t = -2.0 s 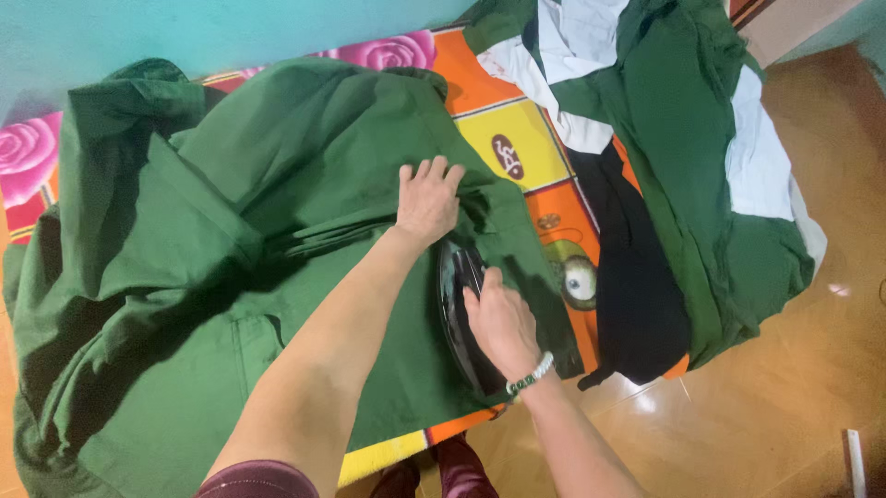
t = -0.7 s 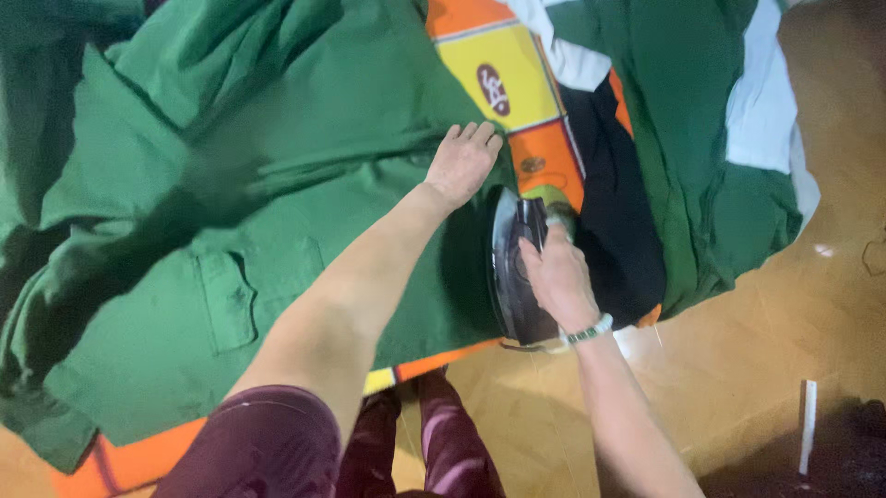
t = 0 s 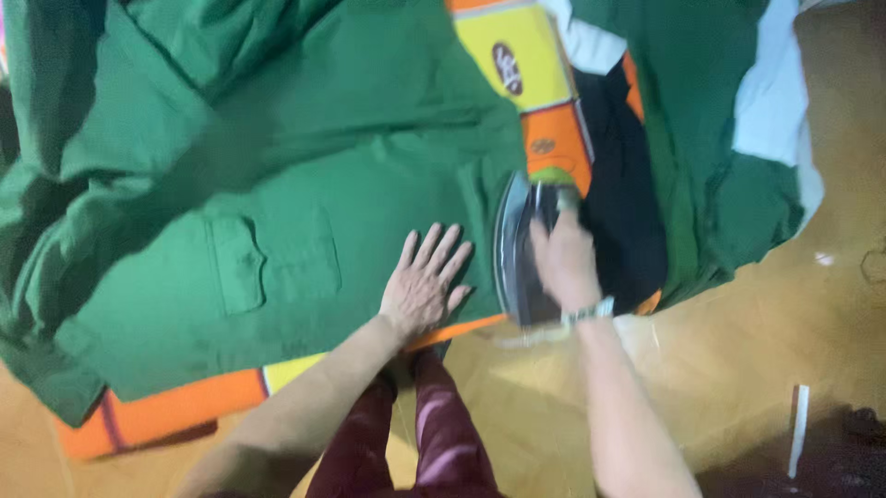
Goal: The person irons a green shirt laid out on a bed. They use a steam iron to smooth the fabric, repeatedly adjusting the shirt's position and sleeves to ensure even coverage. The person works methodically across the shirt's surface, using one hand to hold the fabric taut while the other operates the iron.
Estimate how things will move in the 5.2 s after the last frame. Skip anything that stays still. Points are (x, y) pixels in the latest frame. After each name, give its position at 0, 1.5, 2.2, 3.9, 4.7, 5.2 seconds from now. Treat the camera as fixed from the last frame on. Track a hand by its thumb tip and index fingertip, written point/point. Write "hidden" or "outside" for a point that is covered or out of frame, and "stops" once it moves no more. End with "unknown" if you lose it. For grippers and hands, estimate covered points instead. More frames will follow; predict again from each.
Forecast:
green shirt: (277, 187) (324, 182) (324, 182) (303, 319) (361, 294) (331, 315)
black and silver steam iron: (533, 252) (635, 115) (629, 154) (584, 188) stops
left hand: (467, 293)/(466, 246) (602, 209)/(582, 170) (590, 225)/(580, 192) outside (181, 210)/(177, 201) outside
right hand: (533, 220)/(557, 216) (648, 139)/(644, 145) (620, 181)/(641, 159) unknown

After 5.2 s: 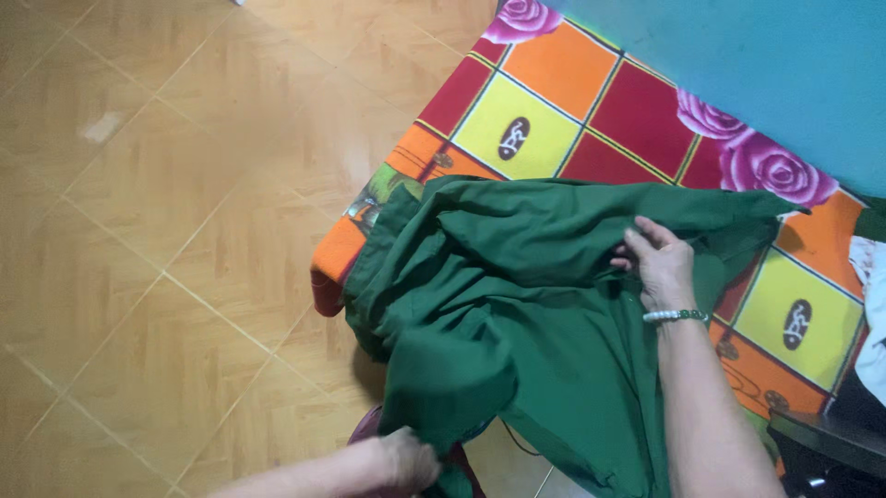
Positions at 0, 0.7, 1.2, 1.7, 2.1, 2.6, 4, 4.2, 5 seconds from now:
green shirt: (540, 311) (548, 287) (583, 269) (596, 277) (610, 291) (598, 268) (605, 268) (626, 283) (602, 277)
left hand: (425, 488)/(426, 476) (471, 189)/(459, 166) (536, 78)/(536, 66) (528, 112)/(497, 47) (429, 247)/(417, 228) (425, 206)/(406, 170) (608, 145)/(624, 122) (585, 137)/(606, 99) (571, 94)/(573, 84)
right hand: (627, 234)/(634, 219) (712, 244)/(738, 252) (825, 281)/(841, 285) (777, 321)/(831, 314) (697, 398)/(737, 394) (713, 379)/(760, 375) unknown

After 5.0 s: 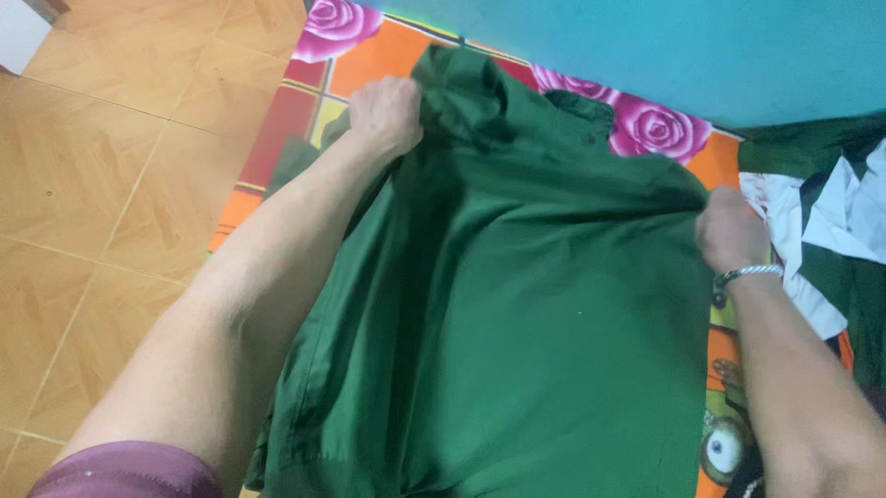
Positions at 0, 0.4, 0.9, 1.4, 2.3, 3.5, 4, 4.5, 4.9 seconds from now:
green shirt: (512, 290) (524, 303) (498, 320) (514, 328) (474, 326) (457, 331) (439, 310) (479, 311) (466, 310)
left hand: (408, 125)/(408, 113) (410, 144)/(401, 70) (259, 230)/(246, 222) (459, 381)/(461, 329) outside/(322, 495) (324, 390)/(310, 326) (369, 238)/(334, 167) (487, 209)/(473, 159) (476, 293)/(478, 231)
right hand: (703, 218)/(716, 208) (702, 240)/(753, 213) (650, 366)/(696, 348) (576, 396)/(630, 370) outside (607, 405)/(653, 380) (606, 272)/(652, 248) (578, 262)/(603, 230) (582, 270)/(615, 230)

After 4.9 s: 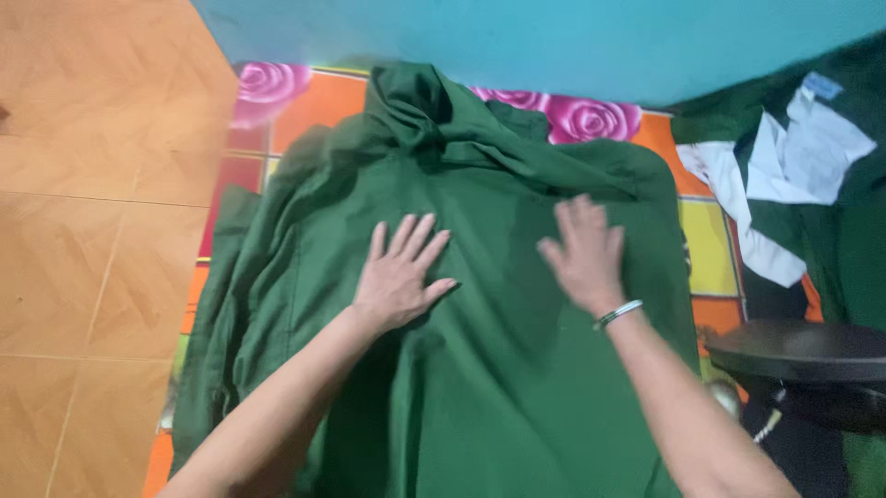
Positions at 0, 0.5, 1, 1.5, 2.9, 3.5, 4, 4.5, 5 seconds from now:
green shirt: (450, 304) (463, 302) (479, 300) (493, 319) (474, 271) (500, 243) (500, 246) (486, 266) (459, 279)
black and silver steam iron: (806, 371) (806, 371) (806, 371) (806, 371) (806, 371) (806, 371) (806, 371) (772, 347) (721, 333)
left hand: (454, 284)/(445, 229) (451, 394)/(451, 336) (420, 484)/(415, 413) (402, 496)/(395, 406) (575, 326)/(571, 284) (671, 164)/(665, 162) (719, 310)/(719, 257) (635, 398)/(641, 341) (562, 437)/(562, 426)
right hand: (546, 249)/(566, 209) (523, 368)/(543, 321) (659, 462)/(703, 449) outside (648, 349)/(686, 325) (640, 414)/(683, 383) (626, 475)/(686, 444) (836, 388)/(841, 383) (787, 320)/(794, 347)

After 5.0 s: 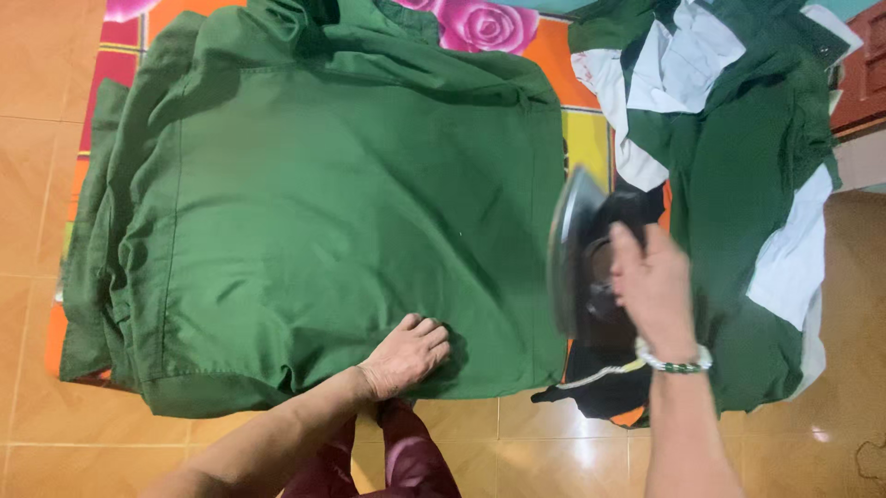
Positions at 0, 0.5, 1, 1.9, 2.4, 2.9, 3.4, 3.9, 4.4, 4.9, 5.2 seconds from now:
green shirt: (332, 214) (313, 213) (323, 227) (326, 227) (295, 229) (303, 246) (317, 229) (310, 239) (307, 251) stops
black and silver steam iron: (598, 259) (532, 289) (528, 201) (516, 255) (494, 180) (481, 260) (486, 220) (470, 198) (464, 258) (441, 225) (437, 227)
left hand: (439, 360)/(439, 351) (422, 270)/(406, 212) (303, 251)/(245, 206) (256, 201)/(197, 160) (363, 222)/(330, 172) (388, 200)/(373, 154) (376, 176)/(347, 126) (349, 166)/(317, 114) (307, 195)/(272, 142) (301, 195)/(268, 147) (291, 189)/(266, 143)
right hand: (616, 231)/(624, 255) (540, 247)/(563, 239) (541, 156)/(556, 171) (520, 216)/(537, 230) (501, 131)/(519, 144) (474, 216)/(494, 227) (472, 164)/(490, 181) (450, 139)/(470, 154) (432, 212)/(455, 220) (394, 184)/(419, 189) (385, 187)/(410, 192)

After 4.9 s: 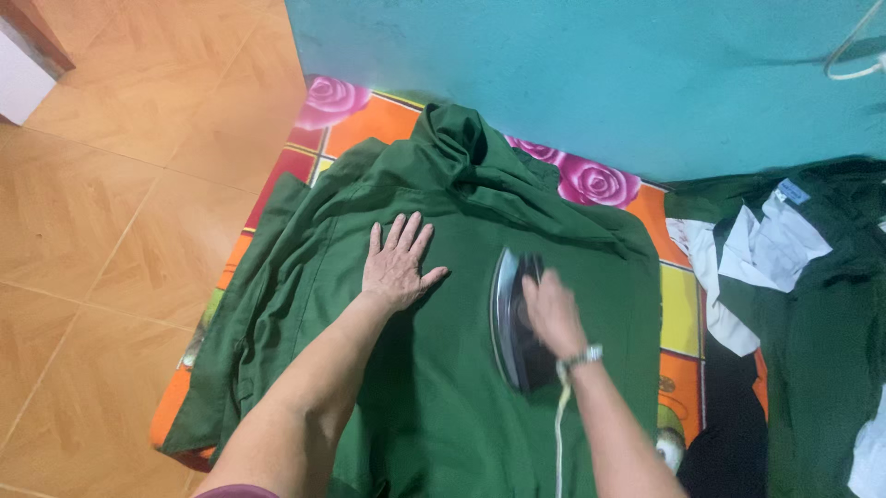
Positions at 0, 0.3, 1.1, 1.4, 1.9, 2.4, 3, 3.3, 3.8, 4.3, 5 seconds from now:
green shirt: (429, 318) (430, 314) (432, 319) (426, 325) (457, 320) (463, 305) (466, 305) (457, 302) (440, 312) (450, 312) (447, 303)
black and silver steam iron: (522, 321) (512, 321) (487, 331) (461, 287) (440, 314) (411, 296) (393, 313) (391, 283) (376, 324) (372, 322) (370, 359)
left hand: (446, 269)/(429, 224) (439, 261)/(429, 221) (415, 258)/(402, 214) (407, 255)/(393, 211) (375, 277)/(353, 225) (342, 199)/(326, 181) (335, 191)/(330, 187) (306, 259)/(276, 235) (293, 255)/(281, 243) (290, 236)/(284, 240) (287, 280)/(277, 265)
right hand: (525, 278)/(541, 287) (517, 279)/(535, 288) (488, 288)/(504, 301) (458, 243)/(478, 250) (433, 271)/(456, 277) (399, 253)/(424, 256) (383, 270)/(403, 278) (389, 234)/(414, 240) (366, 284)/(391, 284) (358, 283)/(383, 284) (355, 321)/(381, 318)

